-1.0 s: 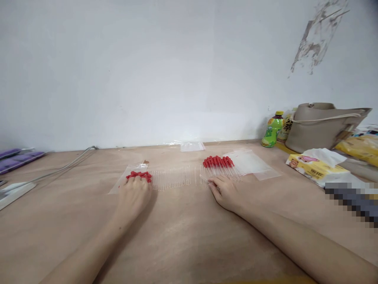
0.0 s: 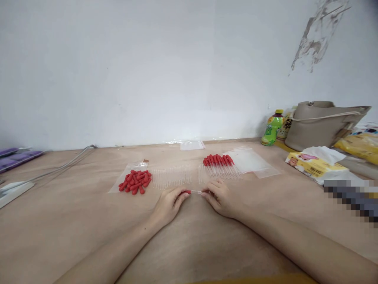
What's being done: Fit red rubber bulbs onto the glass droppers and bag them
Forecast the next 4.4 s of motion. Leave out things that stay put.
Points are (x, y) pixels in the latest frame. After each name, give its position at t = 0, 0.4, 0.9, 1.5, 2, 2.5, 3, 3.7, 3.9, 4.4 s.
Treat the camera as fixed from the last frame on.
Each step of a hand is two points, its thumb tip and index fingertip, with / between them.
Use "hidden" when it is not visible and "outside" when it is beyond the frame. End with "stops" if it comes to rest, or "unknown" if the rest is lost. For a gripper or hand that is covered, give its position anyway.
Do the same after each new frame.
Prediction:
red rubber bulb: (186, 192) (187, 197) (185, 196) (184, 199) (184, 200) (207, 156) (202, 162) (199, 165) (197, 165) (201, 164)
clear glass dropper tube: (198, 192) (198, 196) (197, 193) (197, 197) (196, 198) (214, 166) (206, 170) (202, 173) (199, 173) hidden
left hand: (187, 193)/(191, 193) (189, 199)/(192, 201) (189, 199)/(191, 194) (189, 202)/(191, 200) (190, 202)/(191, 201) (187, 197)/(192, 188) (187, 198)/(191, 195) stops
right hand: (204, 194)/(204, 195) (204, 195)/(201, 198) (204, 195)/(201, 195) (202, 197)/(199, 199) (199, 198)/(199, 202) (214, 166)/(216, 173) (206, 168)/(208, 172) (201, 169)/(204, 173) (197, 173)/(200, 175) (199, 169)/(202, 173)

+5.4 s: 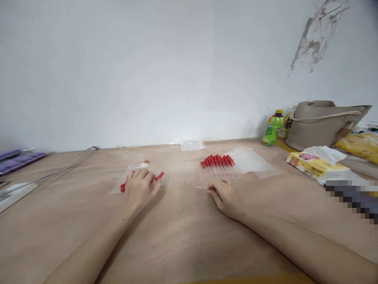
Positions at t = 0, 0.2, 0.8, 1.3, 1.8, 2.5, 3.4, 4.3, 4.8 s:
red rubber bulb: (160, 176) (182, 197) (185, 192) (188, 198) (187, 198) (186, 201) (203, 159) hidden hidden
clear glass dropper tube: (203, 188) (202, 188) (200, 191) (199, 197) (198, 196) (197, 201) (208, 168) hidden hidden
left hand: (159, 180)/(155, 182) (178, 198)/(178, 199) (189, 194)/(191, 195) (189, 200)/(192, 200) (191, 201)/(192, 199) (191, 205)/(191, 202) (186, 200)/(188, 198) (185, 199)/(188, 200) (155, 181)/(153, 181)
right hand: (211, 191)/(211, 193) (211, 191)/(206, 189) (207, 194)/(204, 195) (205, 198)/(200, 199) (205, 196)/(202, 200) (201, 200)/(200, 204) (207, 164)/(209, 171) (199, 170)/(202, 175) (212, 184)/(211, 186)

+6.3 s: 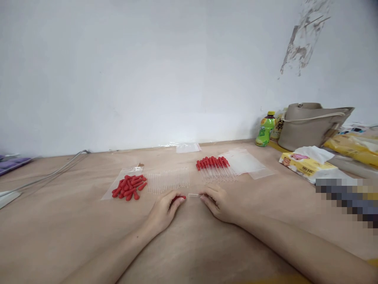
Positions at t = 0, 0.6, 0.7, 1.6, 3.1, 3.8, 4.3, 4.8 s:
red rubber bulb: (181, 197) (184, 203) (184, 203) (182, 204) (204, 160) hidden hidden hidden
clear glass dropper tube: (195, 195) (194, 200) (194, 200) (194, 201) (208, 168) hidden hidden hidden
left hand: (183, 198)/(186, 201) (186, 205)/(189, 206) (187, 206)/(190, 207) (186, 208)/(188, 205) (183, 205)/(186, 204) (182, 206)/(186, 204) (181, 204)/(184, 201) (144, 184)/(141, 186)
right hand: (204, 197)/(199, 197) (201, 200)/(197, 202) (202, 199)/(197, 202) (201, 201)/(200, 204) (207, 166)/(209, 172) (192, 173)/(194, 174) (189, 172)/(191, 173) (205, 187)/(204, 188)

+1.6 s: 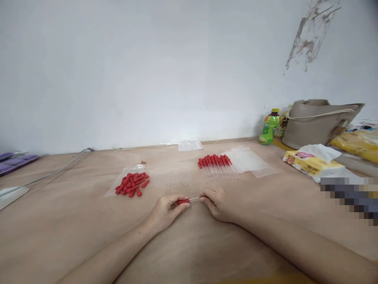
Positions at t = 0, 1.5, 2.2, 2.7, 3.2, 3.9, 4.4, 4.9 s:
red rubber bulb: (183, 201) (205, 158) hidden hidden hidden hidden hidden hidden
clear glass dropper tube: (196, 199) (210, 166) hidden hidden hidden hidden hidden hidden
red rubber bulb: hidden hidden hidden hidden (145, 178) (177, 200) (181, 195) (184, 203)
clear glass dropper tube: hidden hidden hidden hidden (202, 181) (198, 192) (193, 196) (194, 201)
left hand: (188, 205)/(190, 203) (184, 203)/(187, 201) (184, 203)/(188, 201) (183, 202)/(185, 199) (146, 181)/(143, 183) (181, 201)/(184, 201) (184, 198)/(186, 198) (187, 204)/(189, 205)
right hand: (202, 198)/(201, 202) (209, 164)/(211, 170) (193, 171)/(196, 172) (190, 170)/(193, 171) (207, 185)/(206, 186) (206, 194)/(202, 195) (201, 199)/(196, 199) (202, 199)/(198, 202)

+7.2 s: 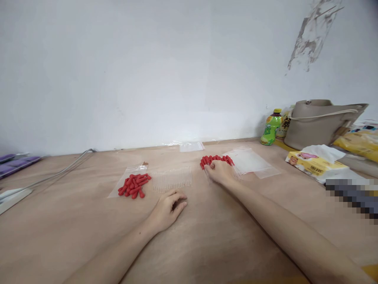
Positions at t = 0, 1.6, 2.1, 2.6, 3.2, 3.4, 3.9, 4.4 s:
red rubber bulb: hidden hidden hidden hidden (159, 163) (156, 159) (181, 194) (180, 194)
clear glass dropper tube: hidden (212, 182) (211, 182) (211, 180) (211, 179) (209, 180) (195, 186) (191, 194)
pile of red rubber bulbs on a clear plastic bag: (133, 185) (144, 179) (156, 178) (158, 180) (155, 181) stops
left hand: (185, 202)/(189, 201) (148, 175)/(146, 174) (159, 171)/(157, 171) (159, 168)/(156, 168) (163, 164)/(161, 165) (157, 160)/(156, 159) (183, 195)/(186, 194) (183, 196)/(184, 196)
right hand: (206, 166)/(211, 172) (216, 186)/(218, 188) (216, 186)/(219, 188) (216, 185)/(217, 186) (217, 184)/(218, 185) (216, 185)/(216, 185) (203, 189)/(199, 188) (200, 196)/(195, 197)

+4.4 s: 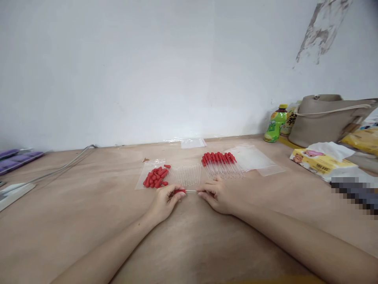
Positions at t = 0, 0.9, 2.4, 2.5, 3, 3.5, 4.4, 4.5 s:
red rubber bulb: (181, 191) (181, 194) (228, 156) hidden hidden hidden hidden hidden
clear glass dropper tube: (192, 191) (194, 192) (233, 166) hidden hidden hidden hidden hidden
red rubber bulb: hidden hidden hidden hidden hidden (160, 186) (184, 194) (184, 194)
clear glass dropper tube: hidden hidden hidden hidden hidden (204, 167) (197, 191) (197, 192)
left hand: (184, 192)/(185, 193) (186, 196)/(187, 192) (183, 196)/(187, 192) (184, 196)/(187, 192) (181, 193)/(182, 192) (164, 186)/(159, 191) (189, 195)/(191, 195) (189, 196)/(191, 195)
right hand: (201, 193)/(196, 194) (201, 192)/(201, 194) (227, 162)/(230, 166) (222, 162)/(225, 165) (207, 170)/(208, 172) (206, 169)/(209, 173) (208, 194)/(204, 194) (207, 195)/(203, 195)

